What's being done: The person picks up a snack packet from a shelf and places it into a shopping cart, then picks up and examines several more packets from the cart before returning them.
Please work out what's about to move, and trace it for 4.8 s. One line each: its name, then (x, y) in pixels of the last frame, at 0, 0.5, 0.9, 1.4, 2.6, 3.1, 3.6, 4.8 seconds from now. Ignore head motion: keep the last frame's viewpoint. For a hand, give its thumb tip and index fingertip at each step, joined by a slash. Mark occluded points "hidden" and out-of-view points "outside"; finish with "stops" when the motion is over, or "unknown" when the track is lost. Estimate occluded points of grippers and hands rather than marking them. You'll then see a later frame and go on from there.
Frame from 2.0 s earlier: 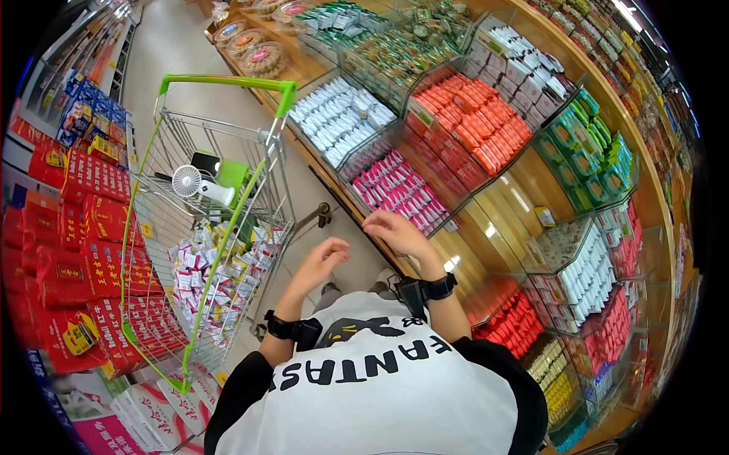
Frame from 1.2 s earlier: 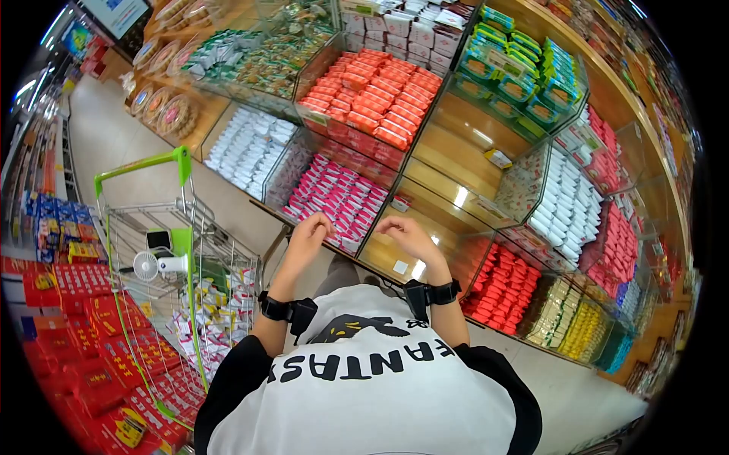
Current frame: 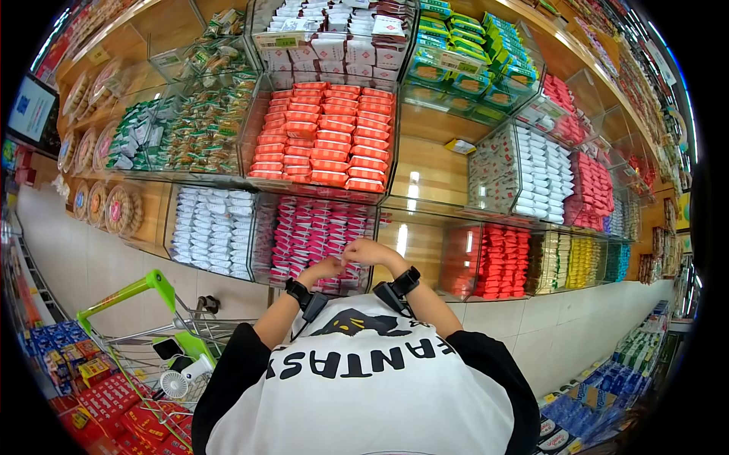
white and pink snack packet: hidden hidden (347, 266) (341, 248) (349, 247) (338, 282) (329, 323) (245, 430)
left hand: (341, 267)/(341, 269) (341, 277)/(342, 284) (338, 271)/(342, 276) (320, 238)/(330, 245) (339, 262)/(334, 232) (332, 291)/(328, 284) (325, 331)/(324, 324) (241, 434)/(238, 432)
right hand: (345, 254)/(344, 260) (344, 253)/(342, 256) (343, 254)/(341, 252) (340, 269)/(335, 238) (355, 260)/(353, 242) (346, 278)/(344, 257) (331, 314)/(332, 303) (242, 425)/(238, 418)

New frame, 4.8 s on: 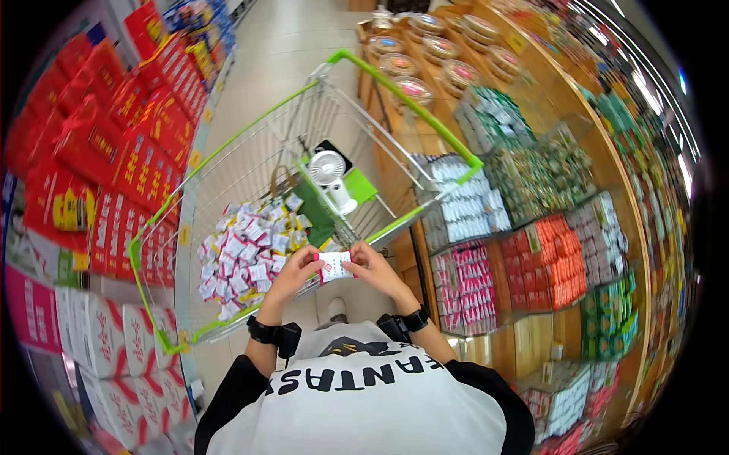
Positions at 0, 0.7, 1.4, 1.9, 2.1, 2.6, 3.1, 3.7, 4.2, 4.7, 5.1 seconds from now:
white and pink snack packet: (334, 266) (261, 285) (251, 263) hidden hidden hidden hidden hidden hidden hidden hidden
left hand: (323, 261)/(322, 257) (250, 292)/(246, 285) (234, 275)/(236, 269) (199, 289)/(200, 283) (175, 283)/(179, 274) outside outside outside outside (383, 445)/(336, 451) (397, 424)/(345, 436)
right hand: (345, 262)/(353, 257) (267, 271)/(267, 265) (263, 263)/(253, 245) (269, 249)/(262, 237) (272, 248)/(267, 243) (287, 264)/(281, 264) (355, 171)/(348, 158) (346, 165)/(352, 138) (361, 165)/(361, 139) (351, 179)/(340, 158) (348, 180)/(340, 157)

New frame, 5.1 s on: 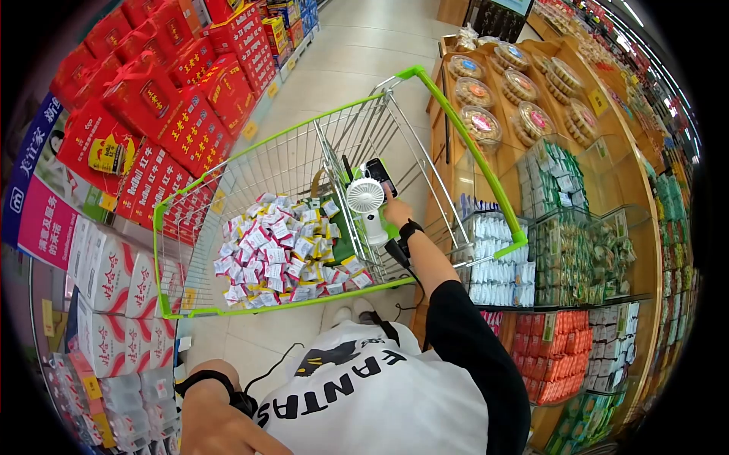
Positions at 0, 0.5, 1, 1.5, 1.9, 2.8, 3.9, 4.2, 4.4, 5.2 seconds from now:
left hand: outside outside outside outside outside (384, 347)/(393, 345) (480, 389)/(485, 385) (477, 395)/(482, 390) (483, 392)/(488, 387) (480, 369)/(478, 366)
right hand: (388, 208)/(387, 181) (388, 206)/(392, 181) (405, 219)/(409, 199) (413, 244)/(411, 228) (411, 272)/(413, 256) (456, 329)/(460, 316) (497, 395)/(504, 386) (493, 413)/(498, 404) (491, 417)/(496, 409) (503, 399)/(500, 396)

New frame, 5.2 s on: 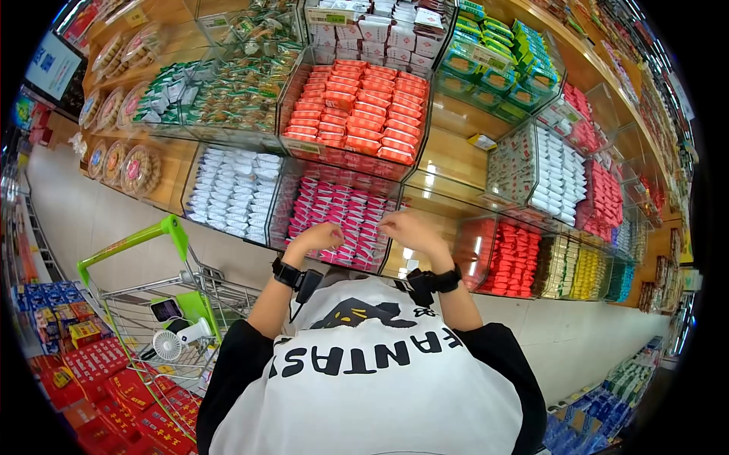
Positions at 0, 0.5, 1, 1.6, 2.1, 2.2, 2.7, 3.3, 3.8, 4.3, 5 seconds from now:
left hand: (343, 239)/(341, 238) (354, 256)/(348, 258) (368, 250)/(371, 243) (374, 253)/(375, 244) (373, 254)/(373, 246) (373, 254)/(373, 246) (372, 255)/(372, 246) (371, 255)/(370, 246) (370, 254)/(369, 245) (362, 256)/(366, 249) (343, 228)/(342, 230)
right hand: (383, 225)/(382, 223) (361, 248)/(367, 246) (357, 234)/(359, 232) (354, 232)/(360, 230) (354, 232)/(359, 229) (354, 231)/(359, 228) (353, 231)/(358, 230) (352, 231)/(360, 230) (352, 232)/(359, 230) (357, 235)/(361, 229) (351, 244)/(353, 221)

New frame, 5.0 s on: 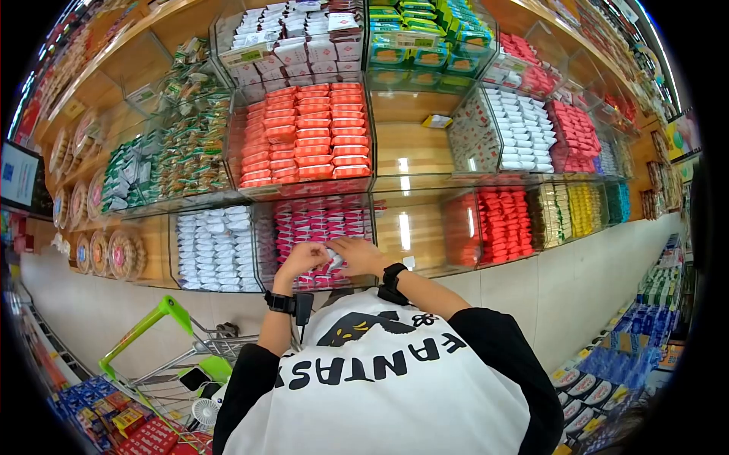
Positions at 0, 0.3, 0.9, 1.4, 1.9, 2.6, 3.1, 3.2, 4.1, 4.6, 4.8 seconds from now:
white and pink snack packet: (334, 259) (335, 259) (330, 264) (335, 262) (339, 265) (290, 380) (285, 437) (287, 444) outside outside outside
left hand: (326, 254)/(326, 256) (330, 257)/(327, 242) (334, 271)/(324, 252) (321, 306)/(309, 291) (306, 345)/(297, 337) (300, 396)/(284, 386) (299, 442)/(279, 433) (298, 446)/(280, 438) outside outside outside
right hand: (339, 266)/(334, 245) (340, 269)/(337, 249) (341, 270)/(338, 251) (338, 270)/(332, 248) (340, 276)/(337, 254) (299, 384)/(282, 369) (299, 444)/(277, 434) (299, 453)/(279, 443) outside outside outside

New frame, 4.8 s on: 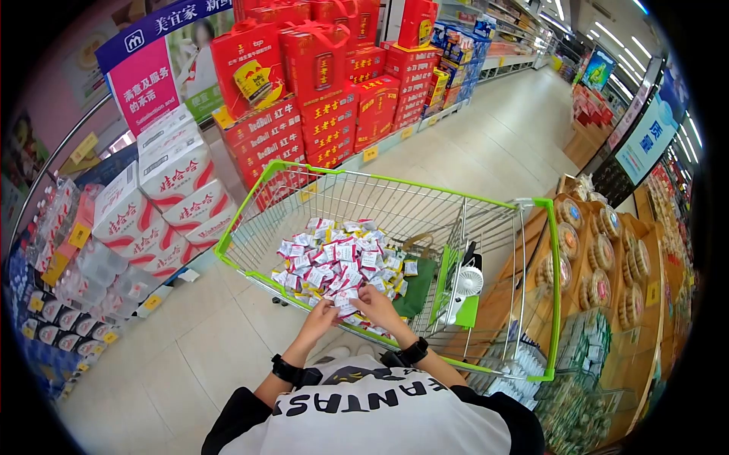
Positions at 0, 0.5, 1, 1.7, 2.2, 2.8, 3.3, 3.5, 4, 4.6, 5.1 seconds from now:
left hand: (337, 306)/(337, 302) (319, 278)/(312, 262) (330, 294)/(332, 291) (372, 301)/(377, 300) (396, 335)/(403, 336) (393, 357)/(404, 359) (417, 393)/(426, 395) (420, 407)/(428, 409) (443, 447)/(444, 448) outside outside
right hand: (352, 300)/(361, 292) (343, 279)/(353, 258) (357, 292)/(357, 284) (375, 322)/(372, 322) (389, 345)/(386, 343) (382, 368)/(381, 364) (403, 403)/(403, 398) (406, 418)/(405, 412) outside/(432, 449) outside outside

